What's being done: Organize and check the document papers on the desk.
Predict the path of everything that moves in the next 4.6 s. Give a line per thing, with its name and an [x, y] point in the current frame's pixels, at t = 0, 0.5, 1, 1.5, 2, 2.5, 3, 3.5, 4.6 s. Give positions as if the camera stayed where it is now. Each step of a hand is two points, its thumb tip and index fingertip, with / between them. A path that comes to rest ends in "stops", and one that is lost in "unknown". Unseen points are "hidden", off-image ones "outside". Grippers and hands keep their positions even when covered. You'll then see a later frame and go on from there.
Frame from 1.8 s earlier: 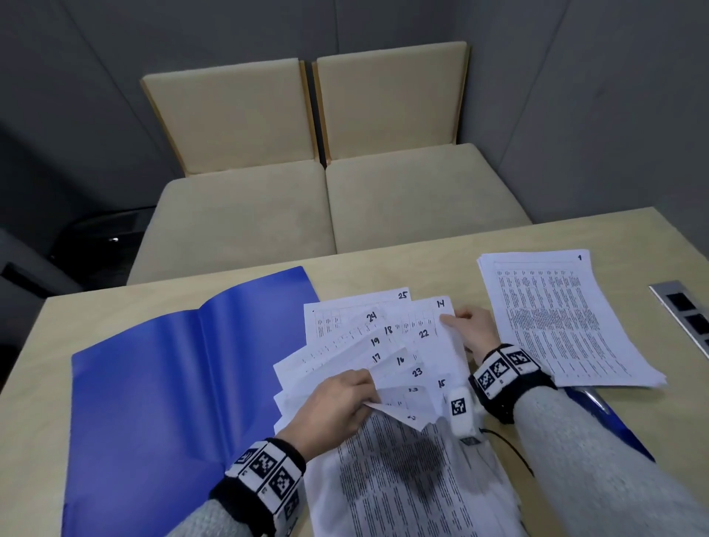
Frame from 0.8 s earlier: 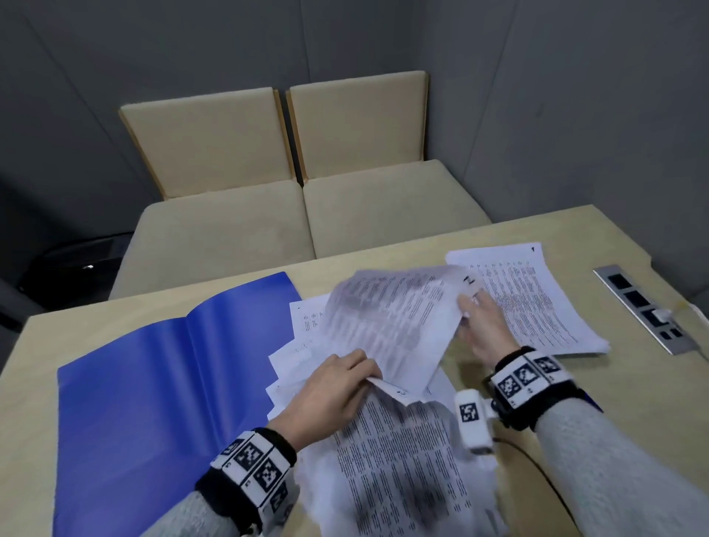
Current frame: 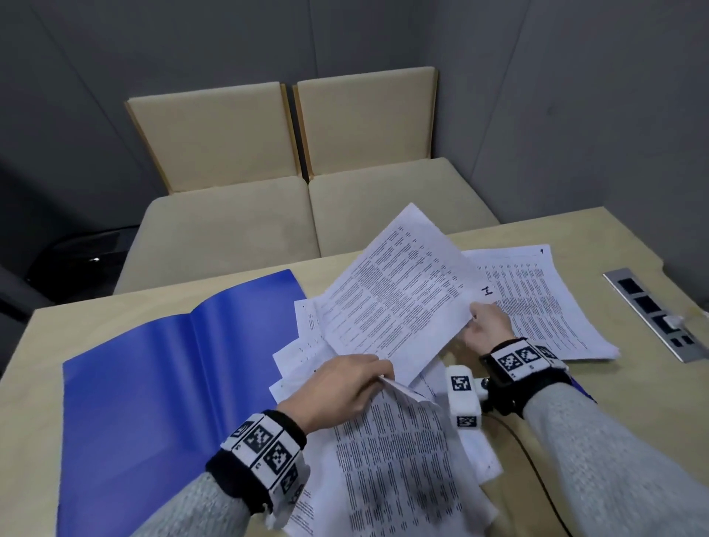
paper stack with page 11 on top: [397, 465] [390, 466] [378, 470] [376, 486] [371, 481] [375, 492] [375, 460] [373, 454] [369, 478]
printed sheet numbered 14: [399, 293] [383, 339] [378, 377] hidden hidden hidden hidden hidden hidden
printed sheet numbered 15: hidden hidden hidden [390, 383] [377, 373] [400, 288] [382, 361] hidden hidden
left hand: [382, 378]/[389, 377] [372, 375]/[368, 381] [354, 386]/[356, 391] [328, 415]/[349, 416] [328, 408]/[343, 407] [336, 408]/[361, 406] [356, 375]/[360, 374] [349, 355]/[340, 350] [323, 388]/[321, 372]
right hand: [471, 311]/[461, 303] [442, 312]/[435, 316] [397, 385]/[396, 392] [424, 370]/[411, 369] [390, 339]/[395, 344] [491, 237]/[499, 240] [397, 357]/[397, 356] [375, 383]/[373, 376] [366, 403]/[369, 402]

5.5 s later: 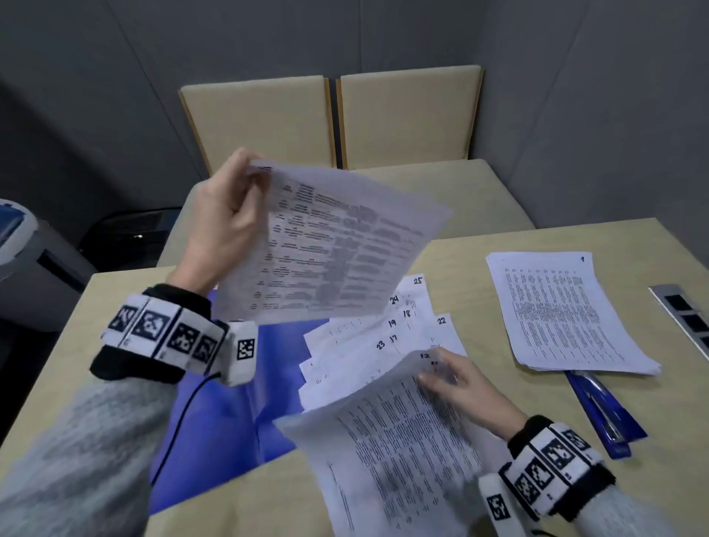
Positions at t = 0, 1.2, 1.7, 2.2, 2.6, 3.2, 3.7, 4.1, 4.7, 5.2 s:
paper stack with page 11 on top: [399, 448] [411, 450] [411, 449] [410, 447] [407, 430] [414, 428] [418, 431] [416, 434] [415, 427] [408, 422]
printed sheet numbered 16: [327, 244] [396, 358] [404, 351] [403, 348] [403, 345] [402, 341] [409, 340] hidden hidden hidden
printed sheet numbered 17: [371, 347] hidden [385, 344] [370, 312] [374, 277] hidden hidden hidden hidden hidden
printed sheet numbered 18: [405, 316] [405, 316] [405, 316] [405, 316] [405, 316] [405, 316] [406, 315] [384, 303] [373, 286] [388, 323]
left hand: [252, 185]/[269, 180] [385, 345]/[365, 363] [369, 355]/[351, 358] [331, 282]/[335, 283] [313, 231]/[317, 239] [358, 312]/[357, 316] [372, 324]/[366, 334] [353, 296]/[352, 301] [317, 241]/[318, 248] [364, 327]/[361, 339]
right hand: [414, 372]/[409, 364] [418, 378]/[418, 383] [425, 373]/[429, 370] [431, 371]/[427, 367] [439, 349]/[429, 334] [426, 357]/[421, 353] [430, 354]/[428, 350] [430, 359]/[433, 364] [444, 348]/[440, 342] [422, 346]/[421, 346]

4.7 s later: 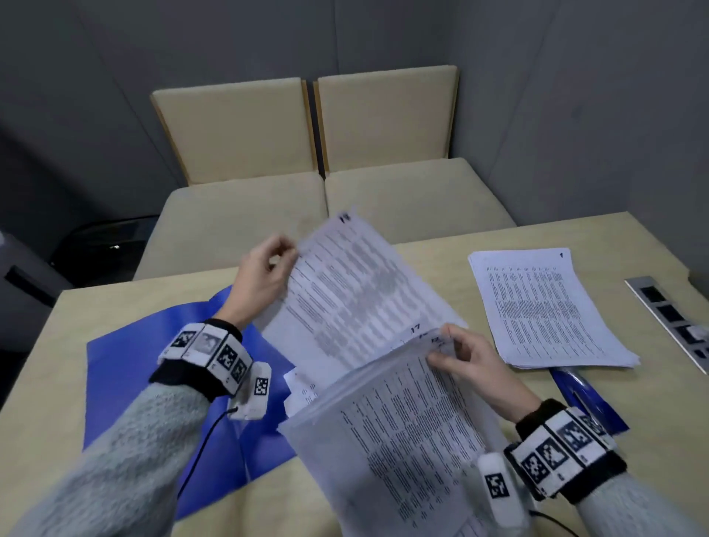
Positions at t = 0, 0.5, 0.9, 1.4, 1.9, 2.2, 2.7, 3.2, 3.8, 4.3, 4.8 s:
paper stack with page 11 on top: [401, 437] [396, 430] [403, 445] [405, 456] [401, 458] [404, 448] [405, 454] [407, 455] [411, 461] [409, 446] [415, 445]
printed sheet numbered 18: [354, 293] [371, 329] hidden hidden hidden hidden hidden hidden hidden hidden hidden
printed sheet numbered 19: [361, 338] [361, 337] [361, 337] [366, 347] [366, 319] [359, 287] [391, 357] [396, 365] hidden hidden hidden
printed sheet numbered 20: hidden hidden hidden hidden hidden hidden [351, 340] [359, 346] [365, 276] hidden hidden
printed sheets numbered 21 and 22: [413, 321] [413, 321] [413, 321] [413, 321] [413, 321] [413, 321] [413, 321] [413, 321] [413, 321] [413, 321] [393, 335]
left hand: [295, 250]/[296, 257] [348, 334]/[345, 347] [340, 354]/[333, 352] [322, 380]/[327, 365] [294, 287]/[302, 288] [282, 245]/[288, 255] [366, 369]/[364, 381] [340, 349]/[337, 354] [289, 229]/[289, 241] [383, 355]/[379, 368] [357, 353]/[354, 342]
right hand: [428, 354]/[423, 348] [407, 352]/[406, 352] [429, 377]/[436, 358] [419, 389]/[425, 384] [425, 391]/[429, 381] [438, 374]/[442, 363] [414, 383]/[423, 379] [422, 387]/[432, 386] [447, 393]/[455, 388] [431, 374]/[439, 374] [439, 380]/[446, 379]

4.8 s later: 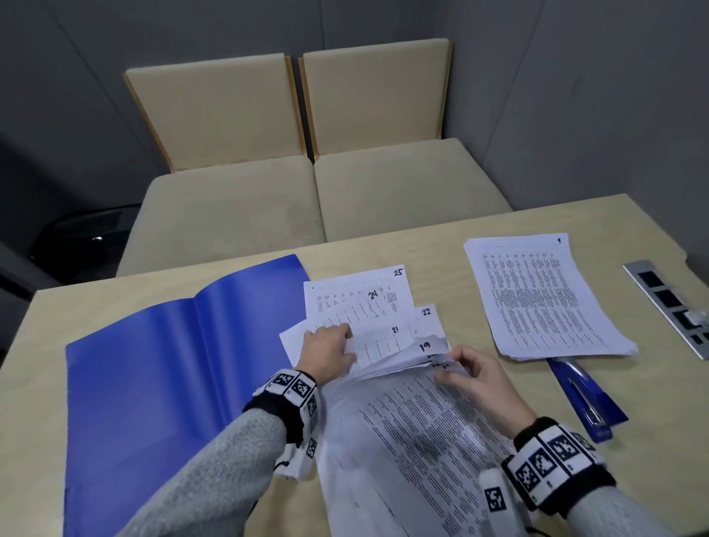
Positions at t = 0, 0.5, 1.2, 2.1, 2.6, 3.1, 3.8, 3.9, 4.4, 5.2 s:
paper stack with page 11 on top: [412, 445] [417, 453] [427, 473] [428, 454] [437, 468] [424, 464] [416, 446] [415, 442] [399, 418] [385, 411]
printed sheets numbered 21 and 22: [388, 338] [398, 339] [355, 240] [424, 357] [423, 385] [404, 359] [386, 351] [386, 351] [339, 340] hidden
printed sheet numbered 23: [407, 372] [407, 372] [407, 372] [408, 370] [409, 369] [369, 344] [370, 310] [371, 307] [363, 303] hidden
left hand: [351, 349]/[348, 337] [368, 338]/[363, 340] [282, 185]/[300, 174] [391, 381]/[380, 392] [384, 350]/[376, 358] [344, 348]/[341, 350] [334, 306]/[332, 311] [337, 305]/[335, 306] [313, 349]/[306, 369] [328, 369]/[331, 349]
right hand: [436, 377]/[443, 376] [439, 388]/[451, 383] [480, 400]/[488, 386] [446, 388]/[459, 383] [479, 399]/[482, 399] [469, 390]/[472, 387] [457, 387]/[464, 379] [452, 383]/[461, 374] [444, 370]/[468, 349] [432, 382]/[442, 362]

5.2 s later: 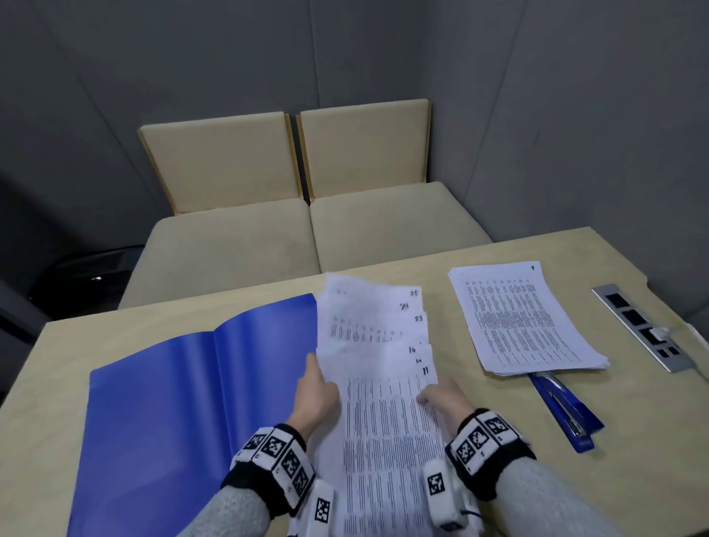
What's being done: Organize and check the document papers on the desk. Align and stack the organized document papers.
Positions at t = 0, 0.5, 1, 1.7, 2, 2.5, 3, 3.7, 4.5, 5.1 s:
paper stack with page 1 on top: [517, 319] [517, 319] [517, 319] [517, 319] [517, 319] [508, 320] [470, 271] [419, 322] [440, 287] [444, 285]
paper stack with page 11 on top: [379, 426] [393, 281] [380, 295] [381, 291] [384, 350] [384, 357] [393, 358] hidden hidden hidden
left hand: [326, 385]/[328, 367] [348, 311]/[334, 289] [343, 307]/[326, 284] [337, 310]/[338, 307] [334, 352]/[335, 343] [332, 366]/[334, 364] [344, 370]/[343, 362] [382, 332]/[386, 312] [408, 283]/[387, 262] [434, 258]/[444, 250]
right hand: [422, 398]/[432, 381] [413, 298]/[432, 267] [427, 294]/[439, 261] [428, 289]/[430, 277] [527, 307]/[530, 294] [546, 362]/[567, 368] [515, 325]/[510, 316] [455, 321]/[468, 298] [485, 262]/[486, 250] [478, 254]/[468, 228]

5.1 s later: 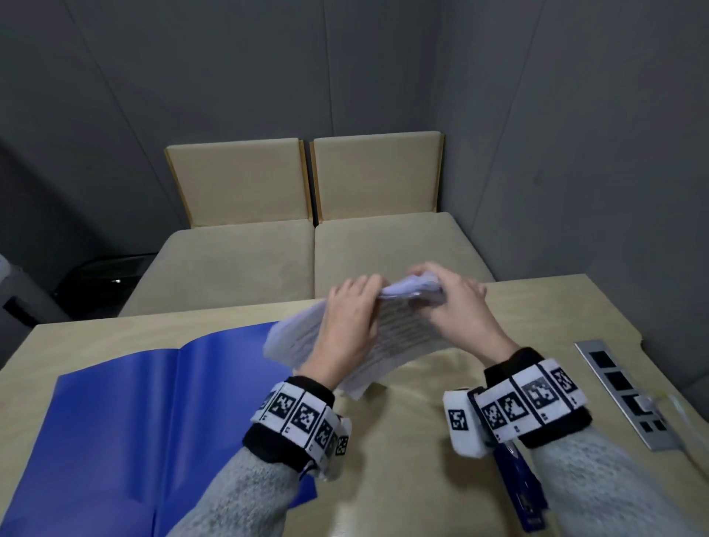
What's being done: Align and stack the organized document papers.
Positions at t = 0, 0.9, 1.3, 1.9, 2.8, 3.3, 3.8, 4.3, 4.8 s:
paper stack with page 1 on top: [377, 332] [381, 346] [380, 344] [386, 346] [386, 349] [375, 330] [378, 341] [378, 336] [378, 335]
left hand: [368, 303]/[379, 296] [323, 325]/[305, 313] [313, 297]/[310, 312] [381, 325]/[355, 324] [344, 313]/[345, 298] [345, 330]/[332, 315] [341, 322]/[333, 312] [336, 321]/[331, 307] [333, 341]/[332, 334]
right hand: [412, 303]/[405, 276] [444, 337]/[459, 303] [455, 342]/[448, 307] [457, 331]/[449, 325] [424, 340]/[418, 329] [406, 326]/[411, 305] [446, 315]/[425, 276] [438, 297]/[434, 295] [430, 334]/[426, 320]

